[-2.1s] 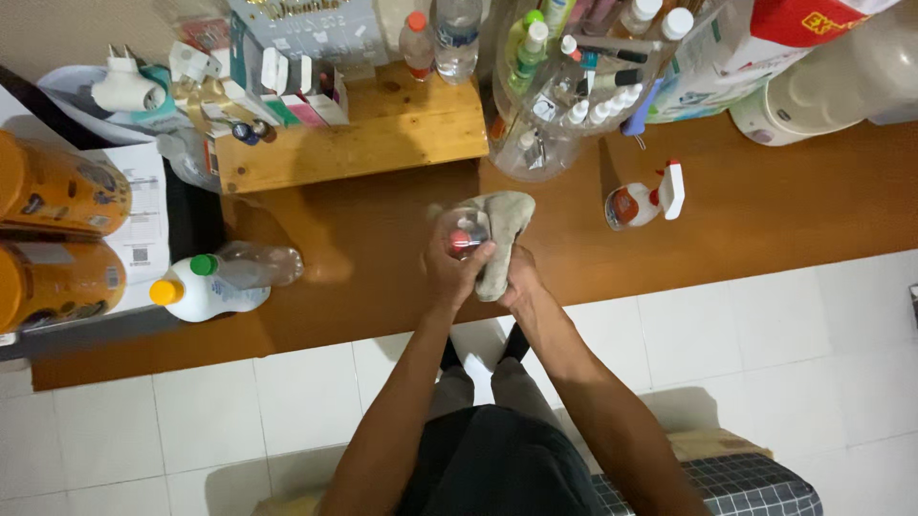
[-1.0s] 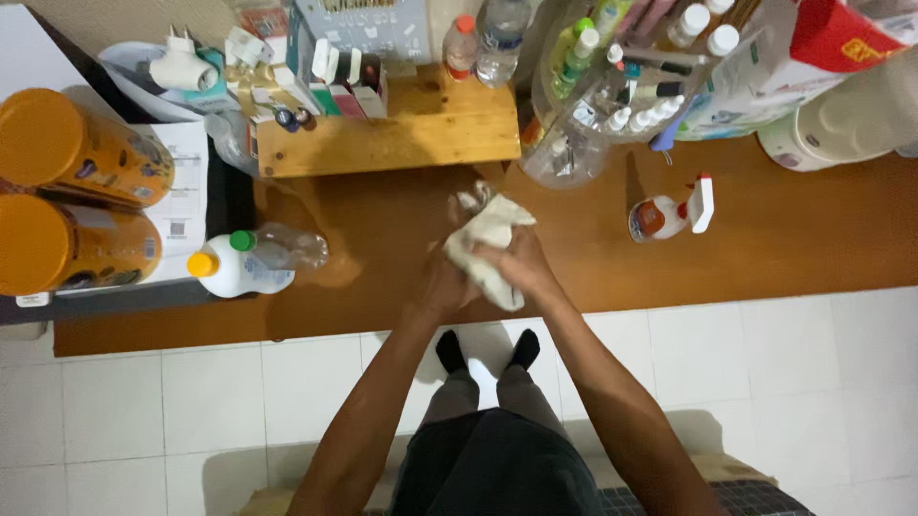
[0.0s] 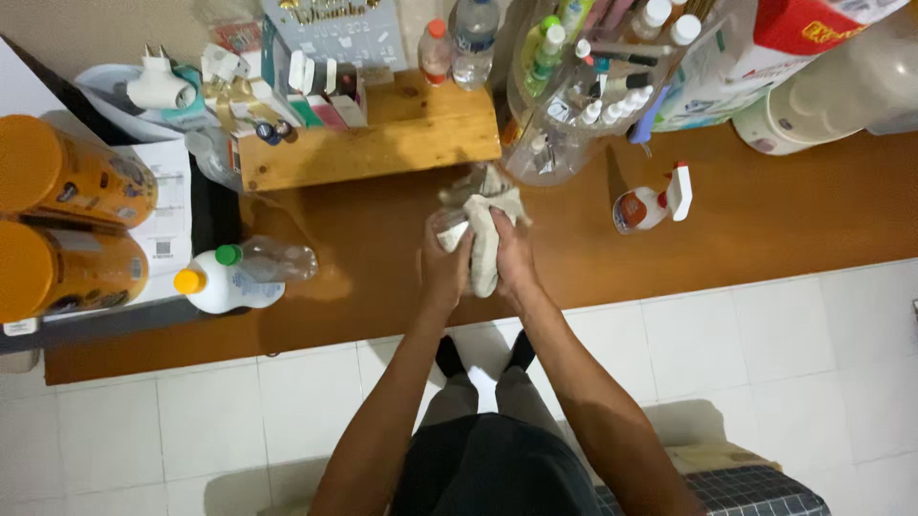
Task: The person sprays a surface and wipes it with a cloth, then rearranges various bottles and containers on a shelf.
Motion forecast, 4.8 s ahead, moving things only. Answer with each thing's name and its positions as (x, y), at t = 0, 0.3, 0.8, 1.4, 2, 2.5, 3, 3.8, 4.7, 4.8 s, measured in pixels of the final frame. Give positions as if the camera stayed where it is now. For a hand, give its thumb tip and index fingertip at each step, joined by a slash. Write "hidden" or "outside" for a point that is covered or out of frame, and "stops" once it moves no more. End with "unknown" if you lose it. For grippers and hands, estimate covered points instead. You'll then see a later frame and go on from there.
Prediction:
small clear plastic container: (452, 229) (429, 215) (421, 223) (428, 218) (434, 215) (414, 229) (437, 140) (431, 71) stops
off-white cloth: (488, 232) (476, 253) (462, 229) (484, 216) (481, 251) (471, 252) (471, 233) stops
left hand: (473, 232)/(450, 208) (457, 218)/(413, 193) (442, 217)/(431, 195) (436, 220)/(419, 197) (452, 219)/(428, 195) (429, 236)/(401, 212) (446, 160)/(424, 127) (436, 93)/(417, 81) (333, 271)/(331, 274) (309, 285)/(300, 274)
right hand: (496, 210)/(481, 212) (495, 224)/(472, 221) (463, 242)/(465, 210) (489, 210)/(495, 194) (486, 221)/(463, 231) (468, 242)/(472, 223) (438, 157)/(445, 128) (435, 93)/(447, 78) (268, 235)/(267, 207) (249, 256)/(237, 215)

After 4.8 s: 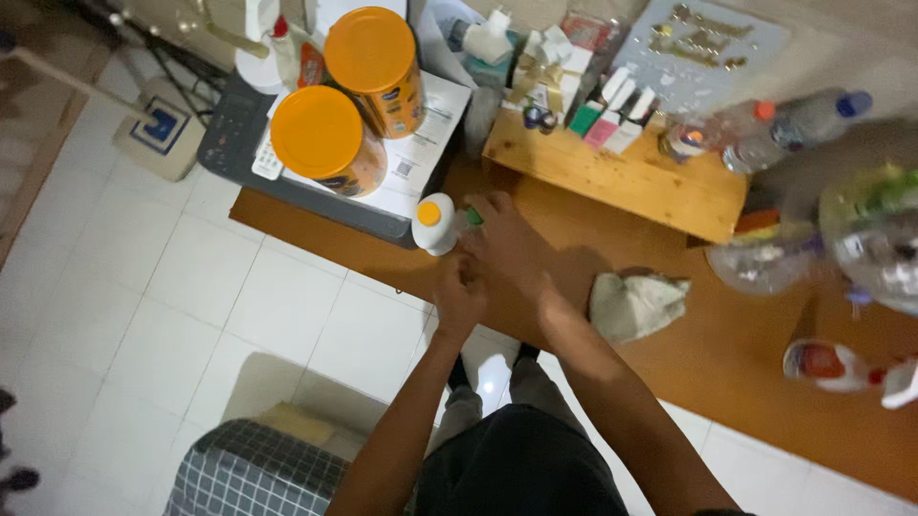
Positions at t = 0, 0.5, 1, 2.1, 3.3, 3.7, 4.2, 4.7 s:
clear bottle with green cap: (472, 229) (585, 201) (709, 146) (844, 152) (900, 157) stops
white bottle with yellow cap: (436, 225) (436, 225) (436, 225) (436, 225) (436, 225) (451, 205) (583, 189) (728, 154)
left hand: (478, 276)/(476, 263) (544, 236)/(541, 213) (645, 211)/(644, 191) (764, 190)/(783, 145) (527, 213)/(533, 203) (426, 213)/(425, 188) (549, 215)/(554, 176) (668, 188)/(687, 149)
right hand: (463, 235)/(473, 194) (623, 189)/(642, 164) (738, 127)/(767, 95) (872, 131)/(905, 102) (561, 172)/(558, 155) (439, 211)/(451, 173) (595, 177)/(619, 154) (761, 137)/(786, 106)

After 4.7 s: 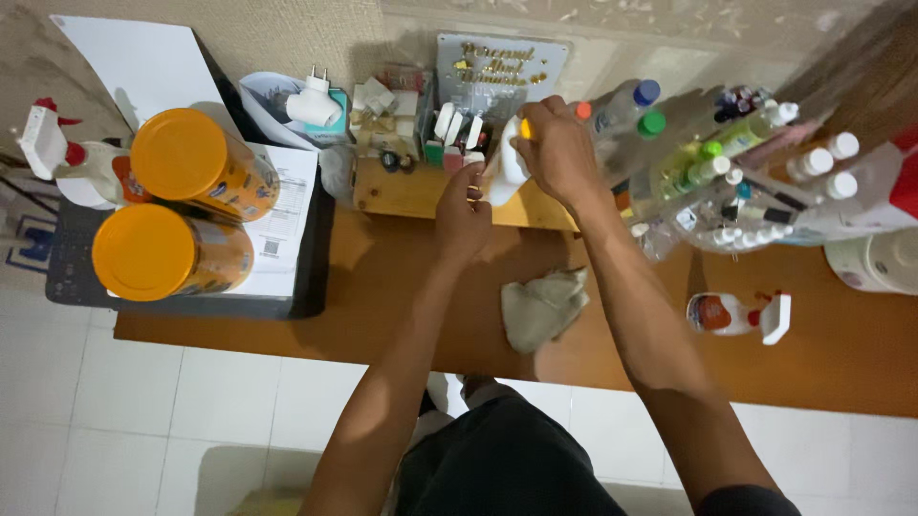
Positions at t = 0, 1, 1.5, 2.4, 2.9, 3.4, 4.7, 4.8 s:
white bottle with yellow cap: (506, 162) (494, 127) stops
spray bottle with white and red trigger: (734, 314) (734, 314) (734, 314) (734, 314) (734, 314) (734, 314) (690, 290) (662, 293)
left hand: (481, 201)/(481, 164) (495, 190)/(493, 153) (586, 235)/(575, 240) (725, 158)/(722, 135) (721, 173)/(728, 130) (705, 177)/(715, 135) (613, 303)/(608, 272) (617, 331)/(604, 281)
right hand: (515, 144)/(522, 115) (532, 139)/(556, 102) (607, 218)/(616, 217) (763, 174)/(744, 154) (710, 153)/(699, 141) (733, 166)/(734, 167) (695, 279)/(703, 269) (670, 278)/(678, 262)

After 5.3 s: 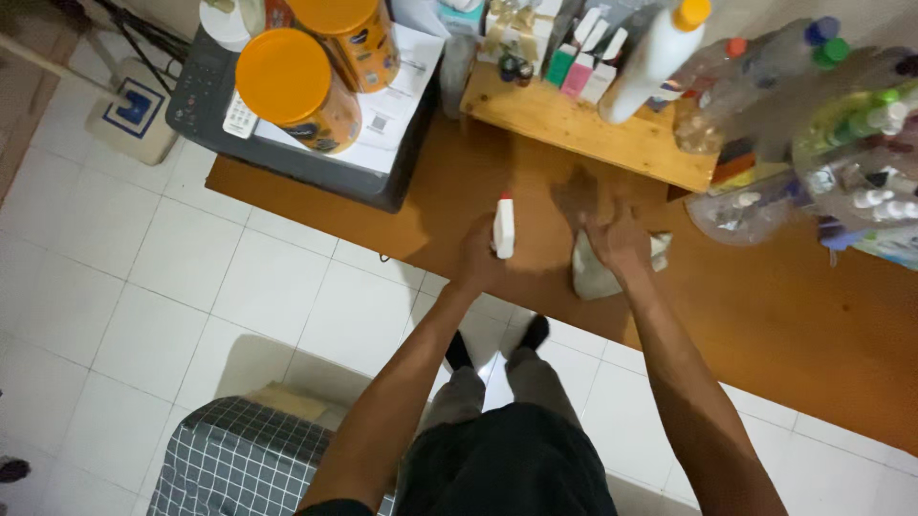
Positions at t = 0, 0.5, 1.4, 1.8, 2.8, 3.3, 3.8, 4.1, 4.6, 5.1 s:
off-white cloth: (602, 267) (513, 240) (479, 216) stops
spray bottle with white and red trigger: (502, 231) (439, 242) (420, 221) stops
orange canister with orange lid: (351, 32) (351, 32) (303, 46) outside (672, 208) (665, 212) stops
orange canister with orange lid: (297, 87) (297, 87) (297, 87) (297, 87) (297, 87) (297, 87) (285, 81) (305, 65) (587, 158) (588, 215)
left hand: (519, 245)/(504, 220) (454, 250)/(444, 224) (274, 141)/(260, 112) (368, 104)/(364, 74) (587, 242)/(593, 206) (435, 188)/(436, 168) (315, 193)/(294, 167) (316, 175)/(293, 138) (503, 231)/(507, 197) (494, 256)/(497, 231)
right hand: (583, 215)/(599, 198) (513, 254)/(523, 234) (333, 103)/(289, 1) (392, 55)/outside (624, 230)/(703, 190) (463, 158)/(481, 128) (288, 137)/(283, 33) (291, 109)/(317, 30) (543, 177)/(612, 140) (554, 237)/(611, 200)

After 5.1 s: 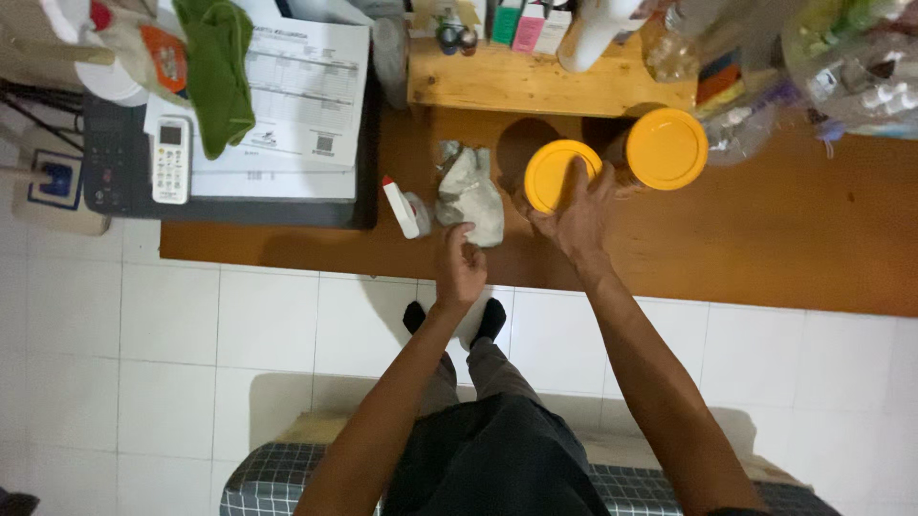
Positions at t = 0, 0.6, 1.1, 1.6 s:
off-white cloth: (469, 196) (445, 209) (375, 244) (375, 244)
spray bottle with white and red trigger: (406, 211) (405, 239) (374, 240) (352, 238)
orange canister with orange lid: (561, 181) (547, 193) (547, 193) (527, 171)
left hand: (477, 253)/(472, 226) (421, 243)/(408, 232) (395, 254)/(381, 243) (464, 260)/(452, 238)
right hand: (532, 212)/(579, 156) (460, 245)/(466, 213) (454, 247)/(452, 215) (499, 204)/(549, 126)

